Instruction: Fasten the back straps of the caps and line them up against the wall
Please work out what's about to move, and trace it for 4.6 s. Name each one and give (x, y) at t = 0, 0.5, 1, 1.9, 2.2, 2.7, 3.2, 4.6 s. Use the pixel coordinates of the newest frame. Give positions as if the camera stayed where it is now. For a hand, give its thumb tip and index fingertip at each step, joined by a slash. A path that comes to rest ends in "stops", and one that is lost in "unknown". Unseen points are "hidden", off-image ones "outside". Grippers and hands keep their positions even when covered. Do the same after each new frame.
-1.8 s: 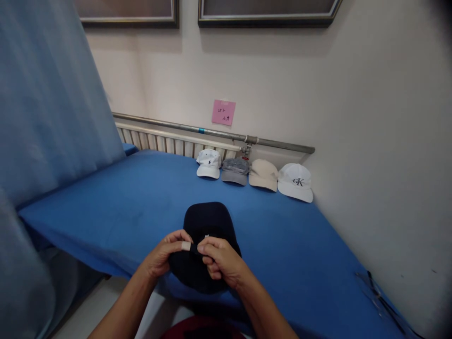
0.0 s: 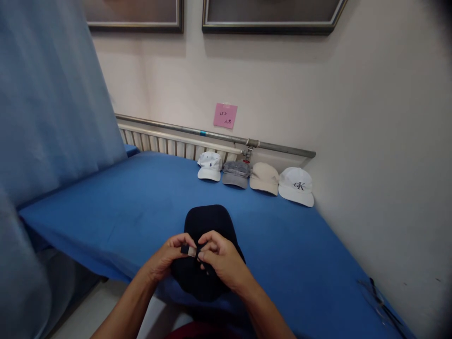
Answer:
dark navy baseball cap: (207, 247) (208, 249) (211, 246) (215, 246) (219, 250) (219, 252) stops
left hand: (193, 252)/(192, 247) (198, 252)/(193, 246) (188, 259)/(182, 262) (200, 263)/(192, 270) (207, 258)/(198, 266) (199, 249)/(208, 247) (212, 250)/(214, 254) (204, 268)/(210, 266)
right hand: (200, 254)/(197, 244) (204, 253)/(201, 244) (198, 284)/(194, 273) (211, 269)/(207, 268) (225, 268)/(218, 265) (229, 268)/(222, 261) (225, 270)/(219, 259) (224, 264)/(220, 256)

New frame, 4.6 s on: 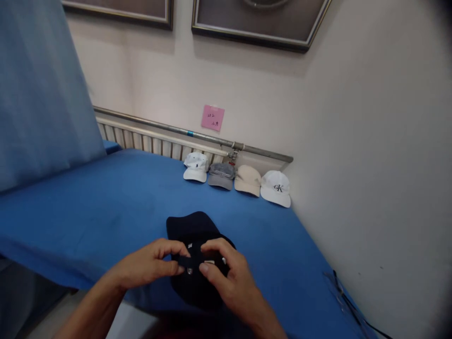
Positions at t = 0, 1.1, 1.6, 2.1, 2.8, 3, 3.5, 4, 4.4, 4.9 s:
left hand: (182, 270)/(189, 268) (188, 278)/(197, 273) (190, 259)/(197, 243) (198, 259)/(200, 244) (202, 255)/(202, 243) (202, 256)/(202, 244) (205, 258)/(206, 247) (204, 259)/(203, 248) (202, 261)/(201, 249) (196, 262)/(194, 249)
right hand: (203, 265)/(199, 256) (202, 266)/(208, 276) (205, 263)/(211, 272) (212, 266)/(214, 271) (212, 263)/(211, 267) (211, 263)/(214, 272) (212, 267)/(213, 275) (209, 269)/(212, 267) (207, 267)/(210, 268) (219, 269)/(212, 257)

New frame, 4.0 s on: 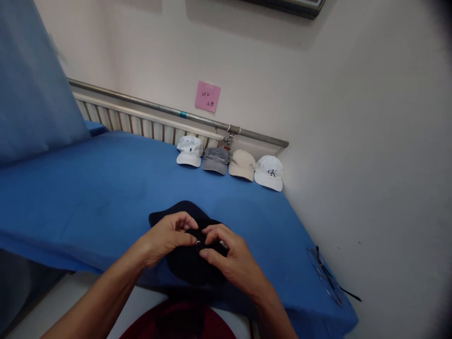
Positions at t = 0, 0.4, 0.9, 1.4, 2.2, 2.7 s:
dark navy baseball cap: (189, 243) (188, 243) (192, 245) (193, 247) (196, 249) (195, 257)
left hand: (197, 240)/(197, 230) (195, 242)/(195, 231) (189, 243)/(187, 231) (189, 243)/(191, 236) (200, 253)/(195, 260) (186, 255)/(171, 261)
right hand: (202, 249)/(206, 247) (200, 247)/(203, 248) (212, 249)/(205, 238) (222, 247)/(214, 241) (220, 247)/(215, 246) (219, 235)/(217, 235)

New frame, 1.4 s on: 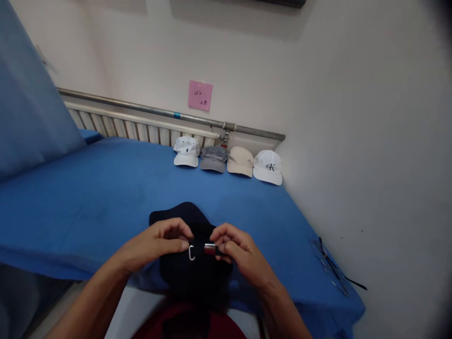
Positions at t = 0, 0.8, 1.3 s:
dark navy baseball cap: (192, 249) (195, 251) (194, 259)
left hand: (188, 245)/(190, 238) (199, 255)/(195, 262) (185, 259)/(170, 266)
right hand: (222, 246)/(213, 241) (219, 247)/(214, 246) (217, 235)/(215, 235)

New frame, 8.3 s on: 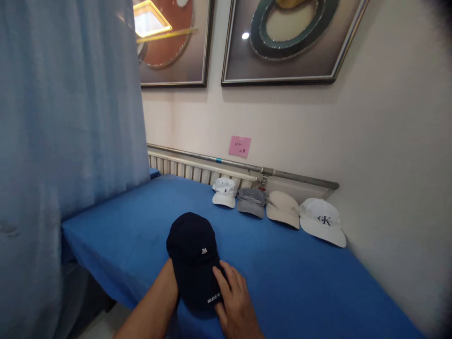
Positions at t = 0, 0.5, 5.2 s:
dark navy baseball cap: (196, 260) (215, 240) (225, 268)
right hand: (228, 298)/(214, 267) (234, 272)/(229, 257) (248, 262)/(234, 257)

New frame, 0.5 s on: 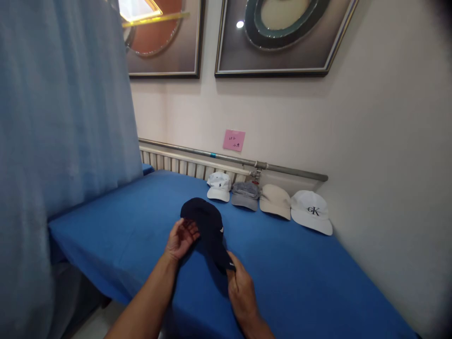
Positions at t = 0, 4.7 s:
dark navy baseball cap: (209, 234) (218, 259)
right hand: (228, 262)/(223, 249) (241, 253)/(227, 249)

